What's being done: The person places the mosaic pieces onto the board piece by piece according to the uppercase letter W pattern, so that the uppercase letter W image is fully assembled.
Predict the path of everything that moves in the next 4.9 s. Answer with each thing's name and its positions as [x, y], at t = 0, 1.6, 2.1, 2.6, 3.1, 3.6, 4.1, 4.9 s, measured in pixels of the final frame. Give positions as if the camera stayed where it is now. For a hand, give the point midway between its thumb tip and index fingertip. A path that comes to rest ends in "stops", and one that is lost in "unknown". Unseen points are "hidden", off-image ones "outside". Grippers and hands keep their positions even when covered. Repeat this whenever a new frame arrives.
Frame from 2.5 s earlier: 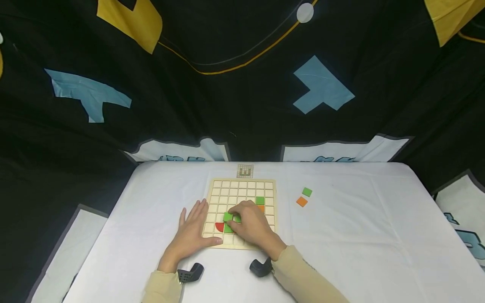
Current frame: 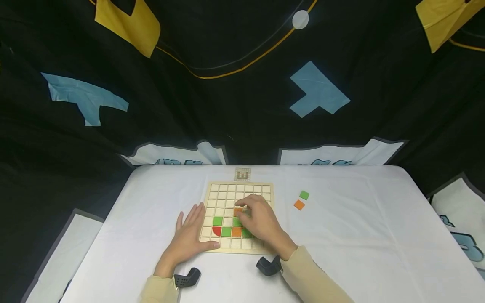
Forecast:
orange square mosaic tile: [299, 205] [299, 205] [299, 205] [298, 205] [299, 204] [296, 203] [285, 202] [262, 206]
right hand: [230, 208] [295, 204] [294, 204] [293, 204] [295, 205] [291, 203] [281, 203] [257, 206]

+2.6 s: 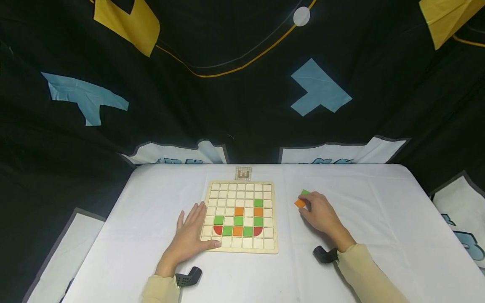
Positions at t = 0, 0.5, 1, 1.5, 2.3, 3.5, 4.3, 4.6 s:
orange square mosaic tile: [299, 204] [300, 203] [297, 202] [286, 201] [262, 205] [225, 210] [219, 211] [219, 211]
right hand: [294, 203] [296, 204] [292, 202] [282, 202] [258, 205] [222, 209] [216, 208] [216, 209]

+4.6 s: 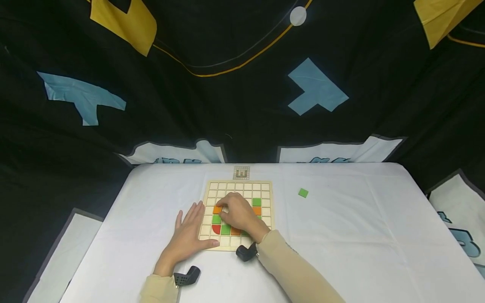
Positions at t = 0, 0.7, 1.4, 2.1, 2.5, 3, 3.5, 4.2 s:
right hand: [214, 208] [213, 208] [213, 208] [221, 199] [238, 195] [269, 192] [293, 191] [301, 189]

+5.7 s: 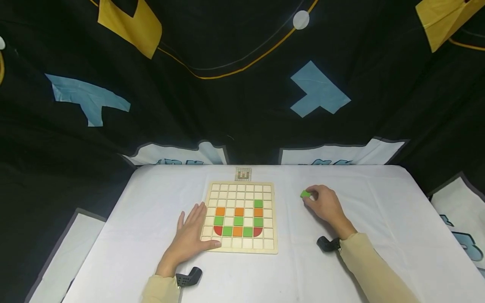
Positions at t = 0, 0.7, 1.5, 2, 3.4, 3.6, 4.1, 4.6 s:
green square mosaic tile: [305, 194] [292, 194] [265, 197] [250, 199] [222, 202] stops
right hand: [299, 193] [285, 194] [258, 197] [243, 200] [217, 201] stops

